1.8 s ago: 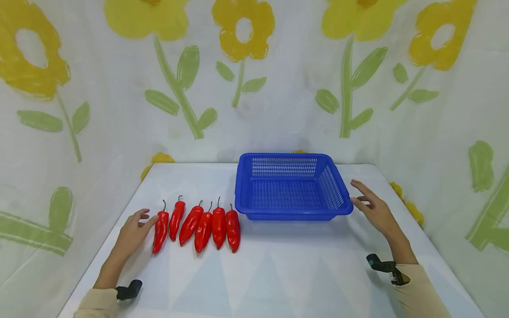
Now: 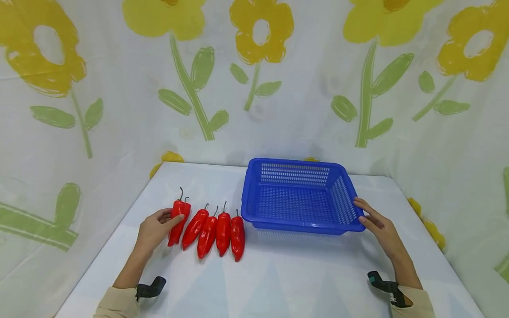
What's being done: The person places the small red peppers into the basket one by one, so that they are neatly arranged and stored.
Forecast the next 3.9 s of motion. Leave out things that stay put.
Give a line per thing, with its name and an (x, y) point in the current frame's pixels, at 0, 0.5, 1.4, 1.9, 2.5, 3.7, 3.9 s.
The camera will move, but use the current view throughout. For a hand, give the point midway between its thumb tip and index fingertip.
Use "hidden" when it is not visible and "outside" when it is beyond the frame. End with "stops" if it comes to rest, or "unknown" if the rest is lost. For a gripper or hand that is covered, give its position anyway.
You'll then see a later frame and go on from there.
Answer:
red chili pepper: (177, 221) (191, 213) (219, 202) (242, 195) (268, 189) (302, 184) (307, 186)
left hand: (173, 216) (188, 210) (215, 198) (238, 190) (266, 182) (300, 177) (305, 180)

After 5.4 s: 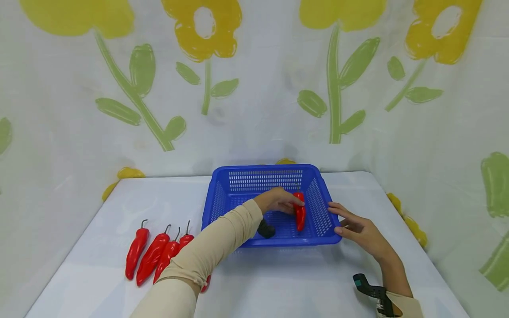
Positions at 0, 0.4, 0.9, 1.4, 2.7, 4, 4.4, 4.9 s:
left hand: (298, 203) (297, 200) (292, 194) (271, 199) (172, 216) (123, 236) (124, 242) (132, 246)

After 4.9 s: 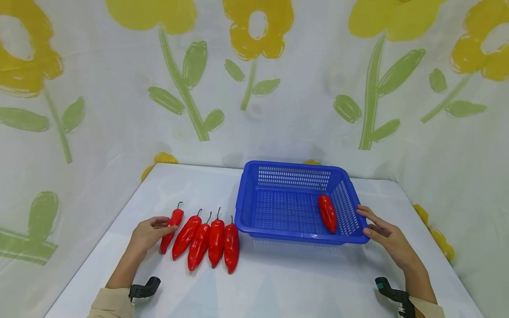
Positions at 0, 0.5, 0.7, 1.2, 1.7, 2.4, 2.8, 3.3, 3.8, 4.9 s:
slim red chili pepper: (171, 231) (174, 221) (182, 217) (199, 207) (215, 199) (236, 195) (248, 192) (262, 189) (275, 189) (295, 195)
left hand: (168, 226) (171, 216) (177, 212) (194, 202) (209, 195) (232, 189) (244, 185) (257, 184) (271, 185) (292, 191)

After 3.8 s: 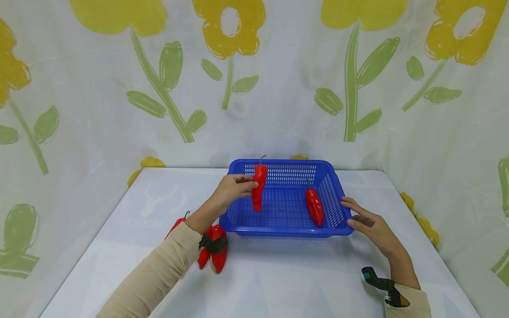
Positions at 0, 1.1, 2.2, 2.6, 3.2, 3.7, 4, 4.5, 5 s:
slim red chili pepper: (258, 186) (280, 191) (296, 194) (297, 203) (295, 204) (300, 207) stops
left hand: (254, 183) (276, 188) (292, 191) (295, 198) (289, 192) (294, 201) (291, 191) (273, 180) (237, 183)

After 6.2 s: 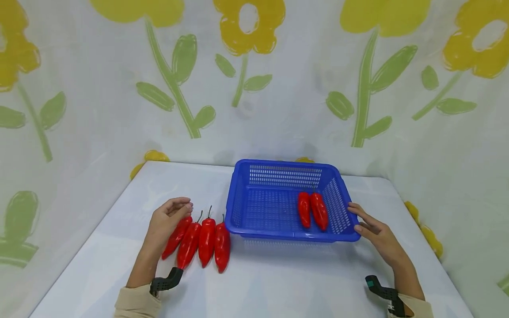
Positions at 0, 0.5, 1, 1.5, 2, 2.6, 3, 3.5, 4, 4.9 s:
red chili pepper: (176, 238) (176, 238) (176, 238) (176, 239) (177, 233) (179, 225) (180, 220) (198, 202) (228, 195) (259, 187)
left hand: (188, 205) (179, 211) (176, 217) (177, 231) (178, 225) (176, 216) (178, 211) (193, 192) (225, 184) (256, 177)

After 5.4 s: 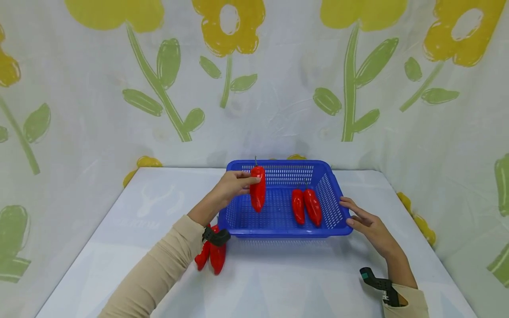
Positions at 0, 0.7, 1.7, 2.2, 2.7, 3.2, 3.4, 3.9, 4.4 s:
red chili pepper: (258, 188) (267, 191) (277, 196) (280, 199) (283, 202) (287, 206) stops
left hand: (255, 179) (264, 182) (275, 187) (277, 189) (280, 192) (284, 194) (283, 193) (288, 184) (283, 176)

